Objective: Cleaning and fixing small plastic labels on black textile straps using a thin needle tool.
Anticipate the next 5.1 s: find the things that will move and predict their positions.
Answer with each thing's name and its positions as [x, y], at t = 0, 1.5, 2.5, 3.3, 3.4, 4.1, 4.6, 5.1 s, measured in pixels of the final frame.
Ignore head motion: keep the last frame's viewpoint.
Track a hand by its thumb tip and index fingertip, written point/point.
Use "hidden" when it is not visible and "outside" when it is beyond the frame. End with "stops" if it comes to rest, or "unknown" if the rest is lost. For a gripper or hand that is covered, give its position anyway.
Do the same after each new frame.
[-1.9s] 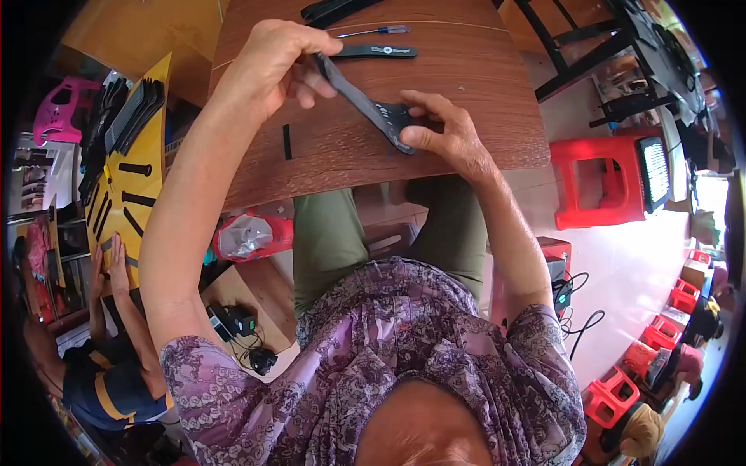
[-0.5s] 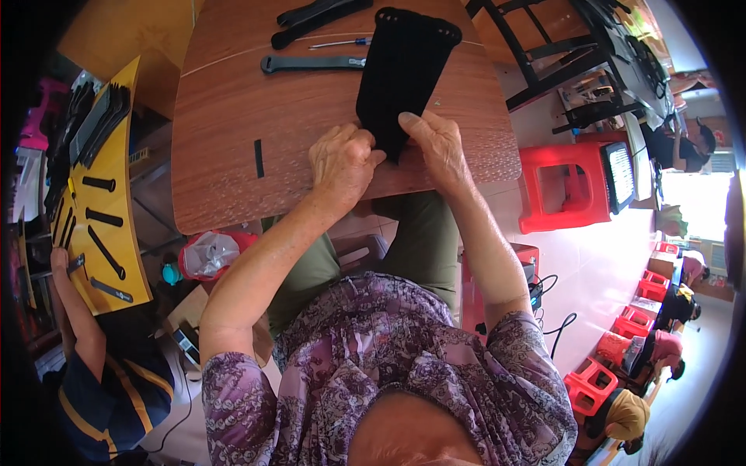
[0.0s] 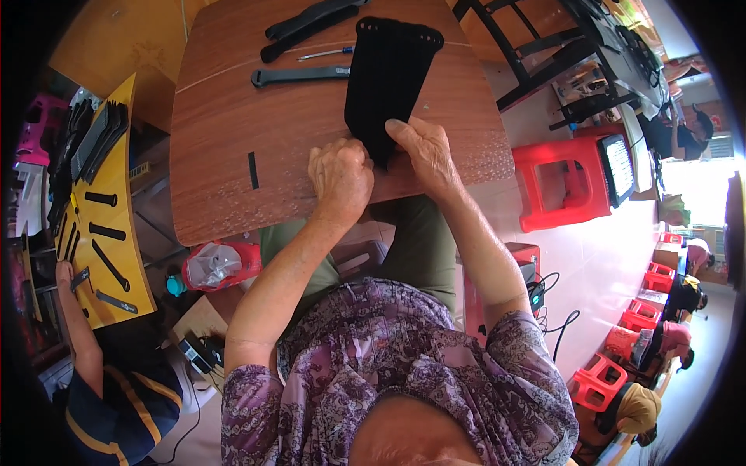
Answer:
fanned stack of black logo straps: [388, 84] [484, 87] [450, 105] [445, 110] [445, 109] [418, 96] stops
short black tape strip: hidden [357, 152] [372, 143] [372, 152] [373, 147] [389, 157] [374, 150] [363, 148]
left hand: [367, 160]/[361, 158] [360, 166]/[348, 171] [368, 154]/[361, 168] [362, 157]/[359, 173] [366, 158]/[360, 172] [383, 176]/[382, 191] [372, 175]/[377, 179] [373, 215]/[375, 193]
right hand: [395, 122]/[388, 133] [495, 89]/[492, 92] [464, 117]/[456, 132] [462, 118]/[452, 136] [461, 118]/[453, 137] [416, 145]/[415, 152] [374, 136]/[376, 143] [365, 129]/[367, 139]

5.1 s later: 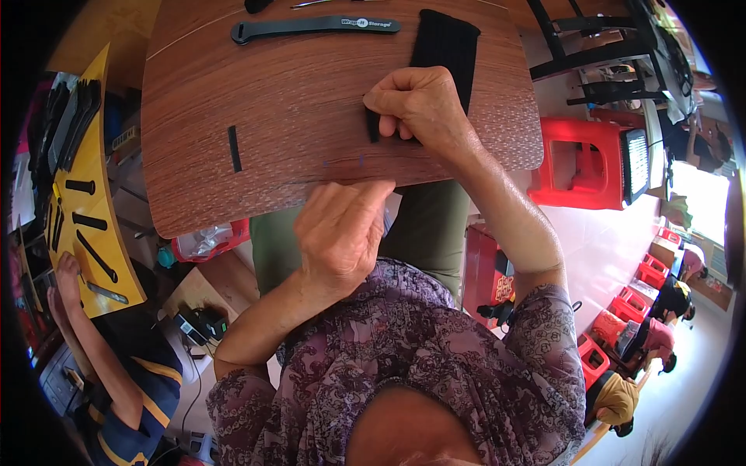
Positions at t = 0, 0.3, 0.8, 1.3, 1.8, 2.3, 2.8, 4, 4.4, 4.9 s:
fanned stack of black logo straps: [444, 58] [444, 58] [444, 58] [444, 58] [444, 58] [444, 58] [475, 68] [368, 61] [381, 52] [372, 62]
left hand: [381, 209]/[385, 185] [375, 184]/[377, 166] [387, 183]/[381, 159] [388, 182]/[382, 156] [388, 184]/[382, 157] [390, 170]/[387, 139] [462, 81]/[429, 66] [262, 52]/[295, 57] [274, 46]/[307, 50] [272, 67]/[296, 60]
right hand: [374, 97]/[376, 108] [372, 99]/[373, 108] [373, 100]/[375, 109] [374, 102]/[382, 107] [376, 89]/[399, 86] [474, 79]/[485, 91] [477, 87]/[482, 83] [441, 41]/[431, 31] outside/[456, 4] outside

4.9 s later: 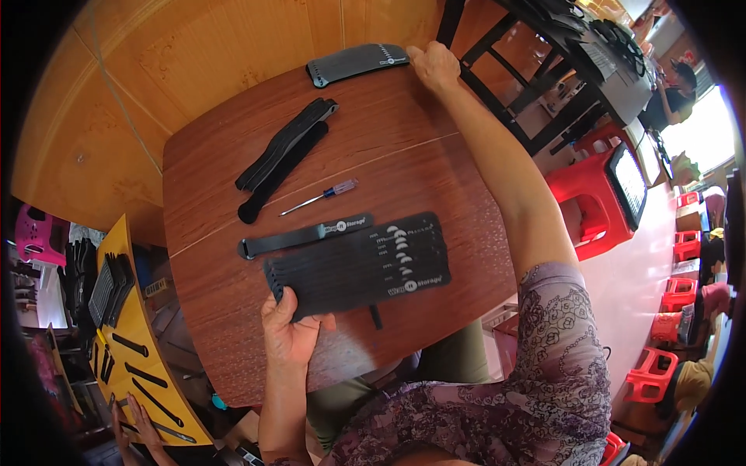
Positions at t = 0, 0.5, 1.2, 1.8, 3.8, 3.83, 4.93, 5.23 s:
fanned stack of black logo straps: [359, 266] [361, 272] [366, 269] [379, 287] [380, 336] [380, 331] [393, 399] [312, 321]
fanned stack of black logo straps: [358, 63] [352, 63] [376, 59] [414, 98] [426, 209] [428, 209] [507, 125] [424, 286]
left hand: [283, 287]/[299, 272] [286, 297]/[299, 284] [299, 294]/[306, 281] [309, 294]/[312, 279] [410, 324]/[412, 283] [408, 311]/[412, 277] [387, 380]/[382, 336] [340, 258]/[346, 239]
right hand: [409, 50]/[424, 59] [391, 59]/[403, 55] [411, 51]/[414, 51] [463, 95]/[463, 86] [452, 227]/[458, 205] [454, 228]/[459, 207] [521, 117]/[513, 112] [490, 171]/[474, 160]

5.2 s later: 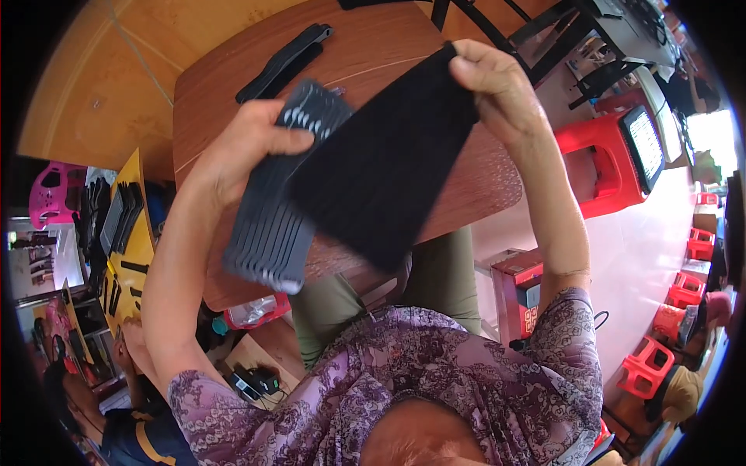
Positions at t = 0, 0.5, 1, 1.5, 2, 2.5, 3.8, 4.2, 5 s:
fanned stack of black logo straps: [277, 192] [319, 124] [238, 97] [253, 122] [394, 104] [400, 128] [379, 151] [400, 96] [351, 157]
fanned stack of black logo straps: [385, 163] [382, 59] [328, 95] [336, 103] [397, 128] [400, 152] [395, 159] [415, 122] [349, 146]
left hand: [310, 138]/[320, 125] [297, 89]/[300, 79] [250, 92]/[254, 79] [262, 106]/[280, 83] [339, 137]/[325, 104] [350, 158]/[341, 131] [355, 154]/[350, 136] [336, 145]/[304, 118] [365, 152]/[364, 121]
right hand: [457, 63]/[444, 56] [434, 88]/[423, 83] [401, 125]/[409, 113] [420, 118]/[424, 103] [467, 127]/[477, 101] [440, 156]/[452, 115] [441, 166]/[443, 143] [465, 151]/[468, 135] [386, 239]/[390, 203]

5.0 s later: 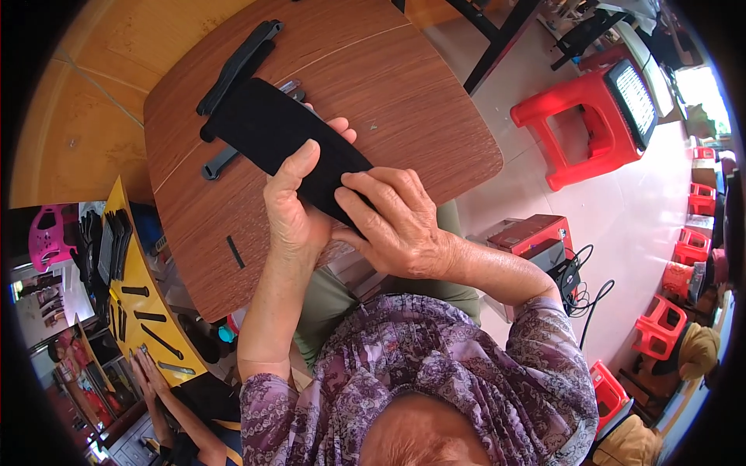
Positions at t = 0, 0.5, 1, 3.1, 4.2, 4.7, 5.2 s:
fanned stack of black logo straps: [301, 151] [289, 168] [293, 163] [303, 157] [350, 164] [358, 189] [352, 181]
fanned stack of black logo straps: [297, 140] [292, 137] [305, 136] [307, 143] [370, 165] [366, 188] [358, 182]
left hand: [311, 144]/[314, 111] [298, 151]/[314, 116] [315, 148]/[321, 120] [265, 129]/[322, 104] [374, 238]/[388, 190] [358, 205]/[379, 205] [302, 164]/[375, 189]
right hand: [353, 230]/[348, 192] [364, 197]/[370, 169] [364, 197]/[366, 173] [344, 237]/[340, 185] [390, 118]/[379, 62] [373, 125]/[366, 93] [393, 94]/[384, 80]

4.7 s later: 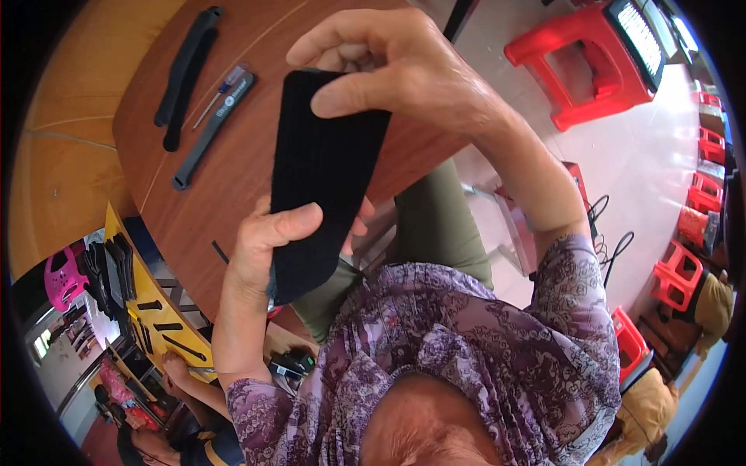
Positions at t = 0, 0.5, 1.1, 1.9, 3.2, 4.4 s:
fanned stack of black logo straps: [317, 184] [313, 171] [314, 85] [320, 80] [314, 68] outside
fanned stack of black logo straps: [326, 181] [321, 171] [319, 97] [325, 92] [320, 84] outside
left hand: [315, 207]/[353, 189] [242, 174]/[347, 170] [269, 143]/[258, 116] [277, 136]/[263, 111] [267, 122]/[251, 102] outside
right hand: [318, 105]/[304, 66] [345, 57]/[333, 43] [401, 54]/[399, 19] [398, 65]/[395, 39] [392, 50]/[395, 31] outside

